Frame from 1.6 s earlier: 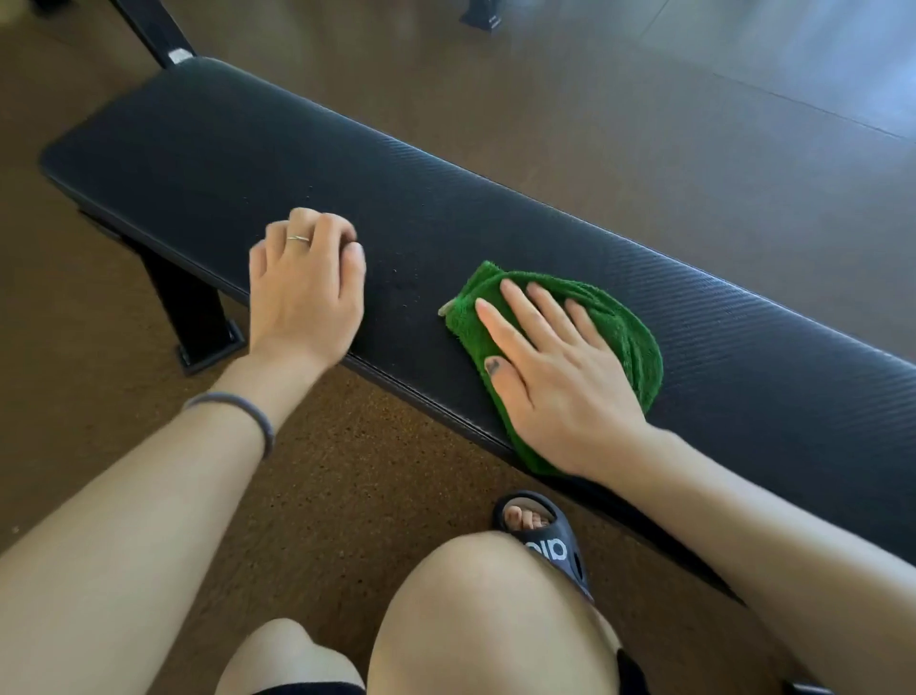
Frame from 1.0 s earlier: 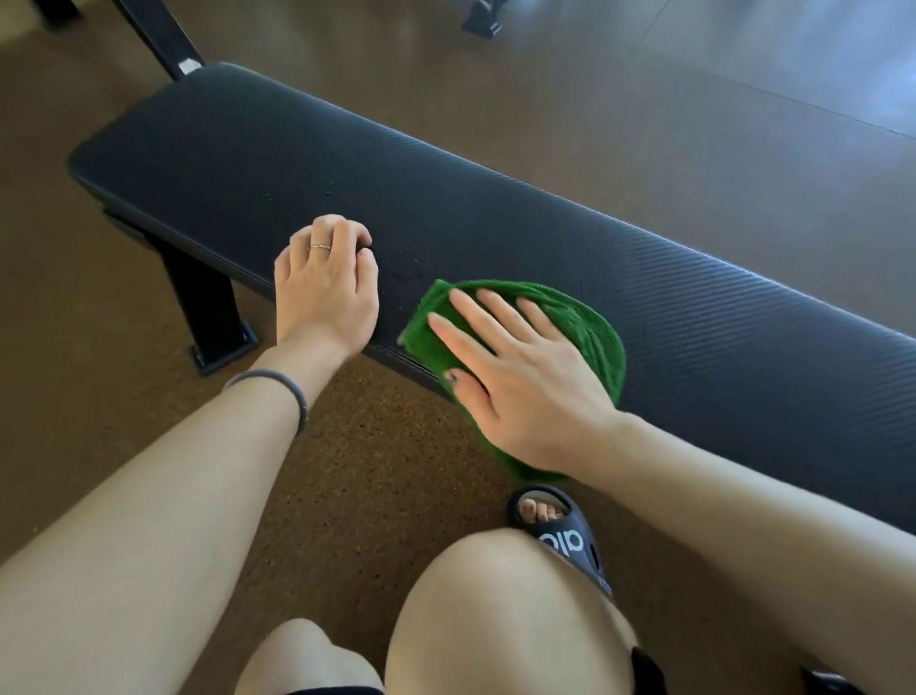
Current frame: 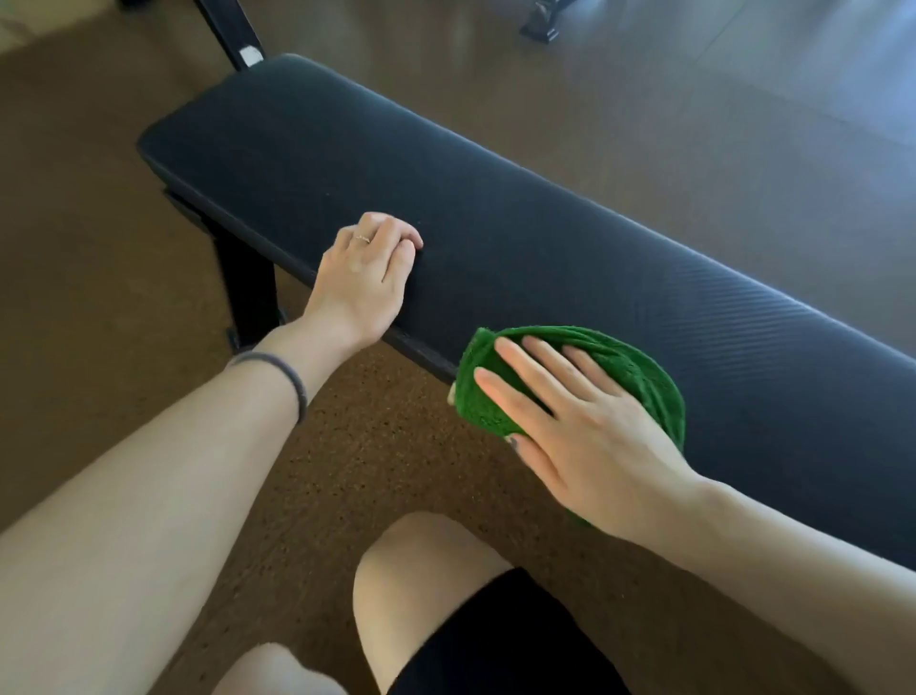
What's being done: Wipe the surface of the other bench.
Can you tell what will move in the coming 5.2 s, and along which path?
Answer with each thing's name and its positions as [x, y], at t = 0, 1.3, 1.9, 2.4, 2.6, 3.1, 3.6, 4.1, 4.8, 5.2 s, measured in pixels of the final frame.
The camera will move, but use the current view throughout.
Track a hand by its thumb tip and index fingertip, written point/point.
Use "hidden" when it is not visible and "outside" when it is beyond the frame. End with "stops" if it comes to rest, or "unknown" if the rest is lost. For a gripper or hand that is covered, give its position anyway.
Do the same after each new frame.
green towel: [570, 401] [433, 191] [524, 199] [515, 188] [566, 235] [458, 242] [357, 189] [310, 224] [278, 206] [260, 199]
left hand: [398, 242]/[414, 250] [311, 186]/[319, 202] [308, 184]/[320, 202] [309, 185]/[320, 202] [307, 184]/[320, 202] [312, 179]/[325, 197] [209, 155]/[238, 149] [151, 129]/[155, 117] [100, 119]/[153, 111] [116, 136]/[154, 131]
right hand: [508, 419]/[486, 353] [383, 172]/[391, 142] [483, 176]/[491, 151] [492, 157]/[500, 157] [519, 213]/[525, 183] [405, 245]/[420, 206] [306, 198]/[328, 159] [281, 260]/[271, 205] [250, 227]/[218, 173] [236, 234]/[217, 186]

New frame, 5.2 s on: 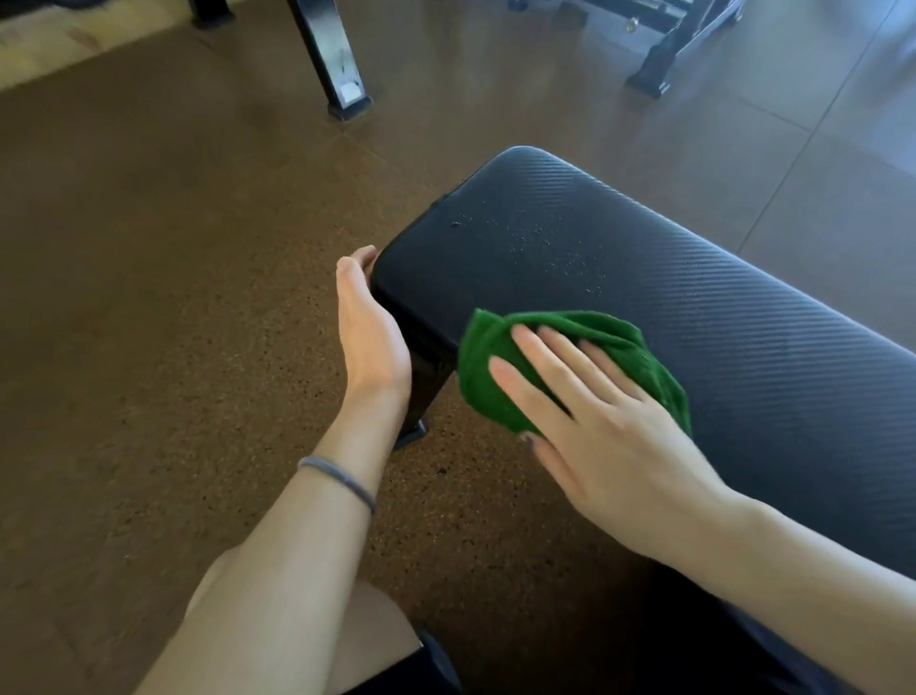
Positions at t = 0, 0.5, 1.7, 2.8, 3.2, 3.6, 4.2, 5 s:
green towel: [572, 380] [461, 257] [589, 209] [510, 201] [454, 292] [498, 326] [596, 220] [533, 336]
left hand: [350, 265]/[380, 248] [371, 254]/[377, 247] [376, 268]/[386, 245] [366, 262]/[390, 245] [308, 275]/[367, 256] [324, 284]/[375, 265] [380, 261]/[382, 263] [366, 266]/[423, 268]
right hand: [528, 421]/[502, 351] [404, 240]/[394, 216] [574, 172]/[568, 163] [438, 197]/[440, 185] [405, 329]/[374, 285] [466, 370]/[422, 320] [606, 194]/[604, 178] [480, 374]/[444, 305]

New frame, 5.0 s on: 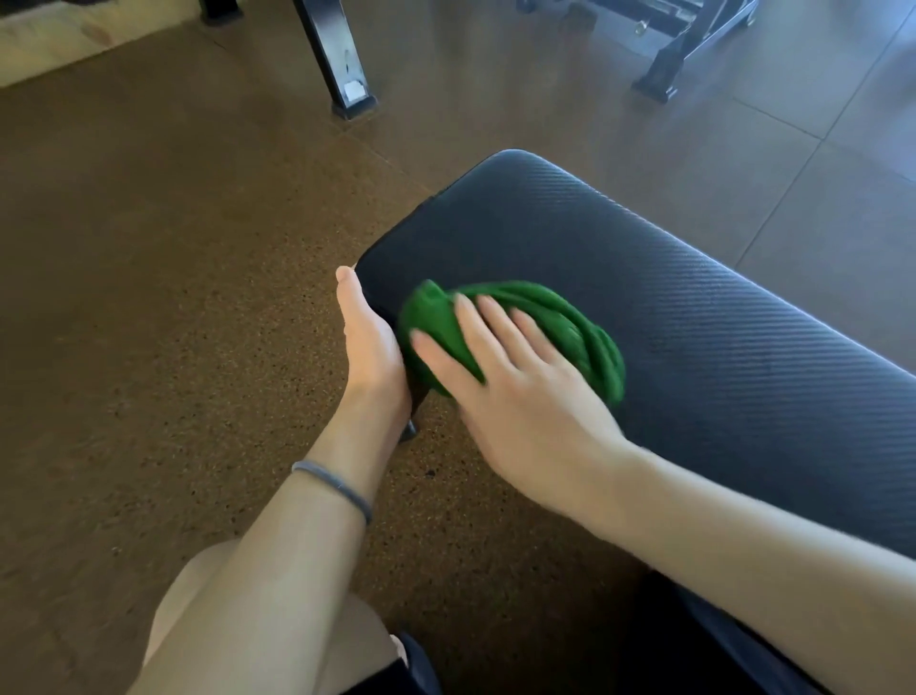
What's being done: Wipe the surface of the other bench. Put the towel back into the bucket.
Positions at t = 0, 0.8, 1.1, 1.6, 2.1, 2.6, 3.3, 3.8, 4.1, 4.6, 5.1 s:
green towel: [512, 341] [479, 320] hidden hidden hidden hidden hidden hidden hidden hidden hidden
left hand: [347, 266]/[408, 269] [285, 323]/[284, 314] unknown
right hand: [458, 378]/[423, 307] [437, 337]/[403, 275] unknown

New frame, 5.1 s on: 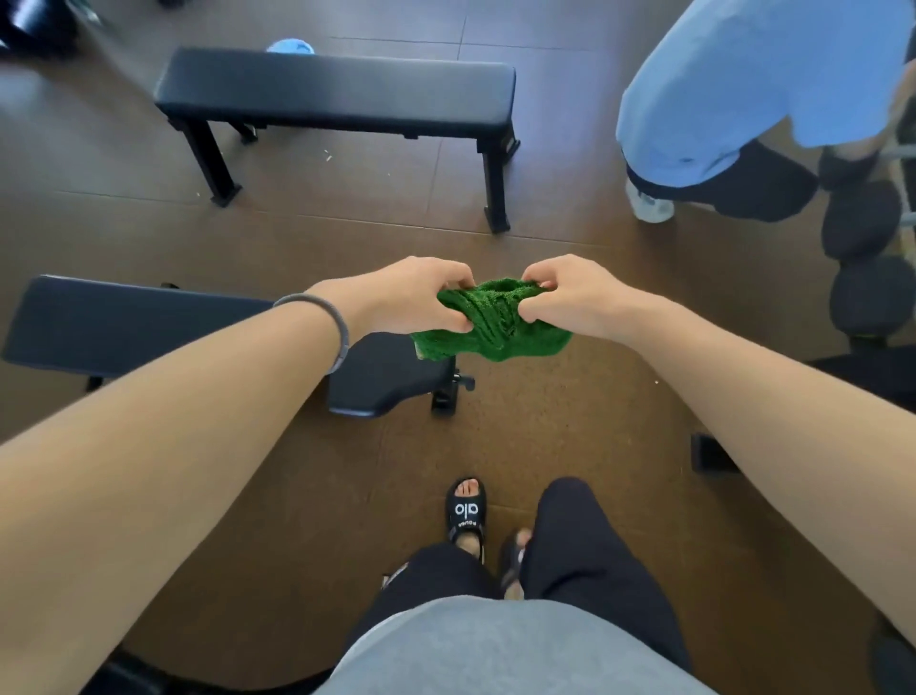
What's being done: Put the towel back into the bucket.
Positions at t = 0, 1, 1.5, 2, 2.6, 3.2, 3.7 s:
green towel: [494, 320] [541, 13] outside outside outside outside outside
left hand: [472, 322]/[478, 299] outside/[523, 12] outside outside outside outside outside
right hand: [528, 310]/[521, 312] [557, 0]/[555, 6] outside outside outside outside outside

